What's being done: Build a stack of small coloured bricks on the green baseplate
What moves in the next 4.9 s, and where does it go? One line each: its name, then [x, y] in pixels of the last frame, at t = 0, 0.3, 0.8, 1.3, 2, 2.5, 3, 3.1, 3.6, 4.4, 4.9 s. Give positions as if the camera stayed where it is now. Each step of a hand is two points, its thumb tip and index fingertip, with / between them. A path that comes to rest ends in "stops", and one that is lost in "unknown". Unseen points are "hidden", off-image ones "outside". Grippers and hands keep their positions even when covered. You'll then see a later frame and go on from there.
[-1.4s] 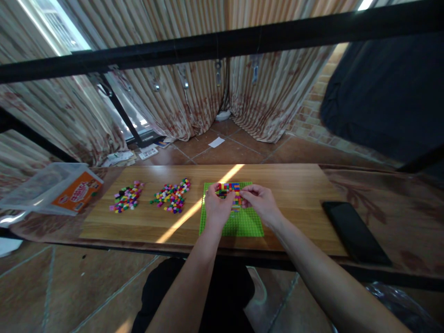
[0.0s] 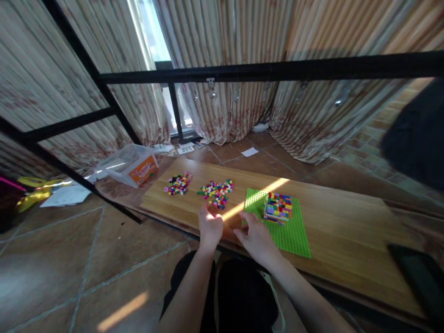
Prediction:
small orange brick: hidden hidden hidden hidden [218, 192] [237, 202] [296, 216] [298, 212] [289, 206] [288, 205] hidden
left hand: [215, 215]/[209, 203] [216, 210]/[208, 198] [216, 209]/[214, 200] [209, 206]/[211, 202] [212, 199]/[211, 195] [239, 204]/[238, 207] [262, 220]/[260, 223] [262, 219]/[260, 220] [263, 217]/[263, 216] stops
right hand: [236, 229]/[236, 214] [224, 216]/[229, 194] [224, 212]/[222, 193] [213, 196]/[209, 194] [218, 192]/[215, 193] [239, 205]/[237, 203] [294, 217]/[295, 217] [298, 212]/[298, 213] [291, 209]/[290, 209] [288, 206]/[290, 207] [294, 210]/[296, 207]

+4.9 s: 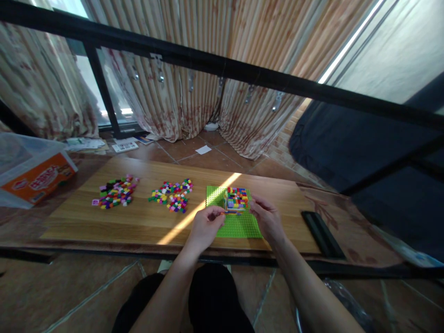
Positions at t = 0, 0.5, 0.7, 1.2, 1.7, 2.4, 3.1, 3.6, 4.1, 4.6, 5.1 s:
left hand: [226, 216]/[226, 214] [236, 225]/[235, 216] [235, 227]/[237, 217] [237, 226]/[238, 218] [238, 226]/[237, 221] [236, 229]/[238, 223] [236, 232]/[239, 224] [232, 229]/[233, 224] [148, 197]/[149, 201] [174, 219]/[173, 211] [176, 216]/[176, 205]
right hand: [251, 203]/[252, 199] [234, 227]/[229, 223] [234, 229]/[230, 225] [240, 225]/[237, 222] [249, 204]/[250, 204] [248, 203]/[249, 202] [247, 203]/[248, 202] [254, 204]/[255, 202] [193, 221]/[193, 214] [182, 218]/[182, 205] [177, 214]/[175, 206]

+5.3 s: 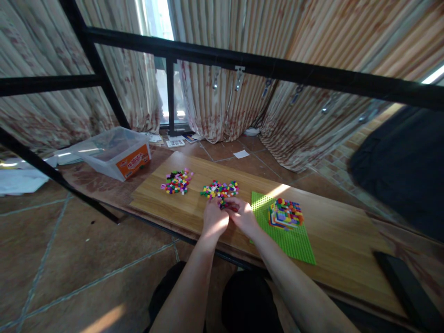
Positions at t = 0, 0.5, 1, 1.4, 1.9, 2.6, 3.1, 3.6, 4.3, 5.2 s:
handful of small coloured bricks: [225, 205] [218, 202] [207, 203] [201, 201] [202, 202] [204, 204] [205, 203] [194, 203] [205, 203] [224, 207]
left hand: [224, 213]/[225, 201] [224, 212]/[224, 199] [205, 194]/[206, 194] [198, 195]/[198, 196] [202, 196]/[201, 197] [203, 197]/[204, 197] [203, 197]/[204, 197] [193, 195]/[193, 195] [207, 191]/[206, 196] [233, 193]/[227, 202]
right hand: [223, 210]/[223, 201] [222, 209]/[215, 200] [231, 186]/[233, 180] [210, 194]/[213, 181] [212, 195]/[212, 192] [212, 194]/[217, 196] [211, 193]/[217, 196] [214, 187]/[212, 186] [217, 190]/[215, 189] [239, 201]/[236, 198]

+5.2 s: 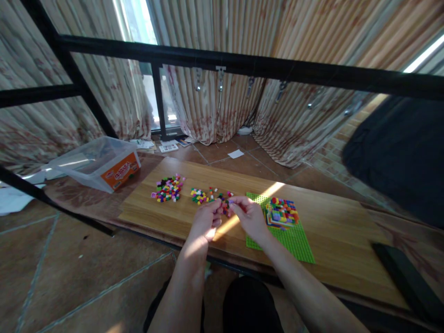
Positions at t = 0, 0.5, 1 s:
small lilac brick: [230, 202] [246, 212] [282, 229]
left hand: [225, 197]/[220, 207] [216, 194]/[216, 204] [220, 193]/[217, 197]
right hand: [232, 205]/[229, 202] [246, 216]/[245, 209] [284, 233]/[281, 228]

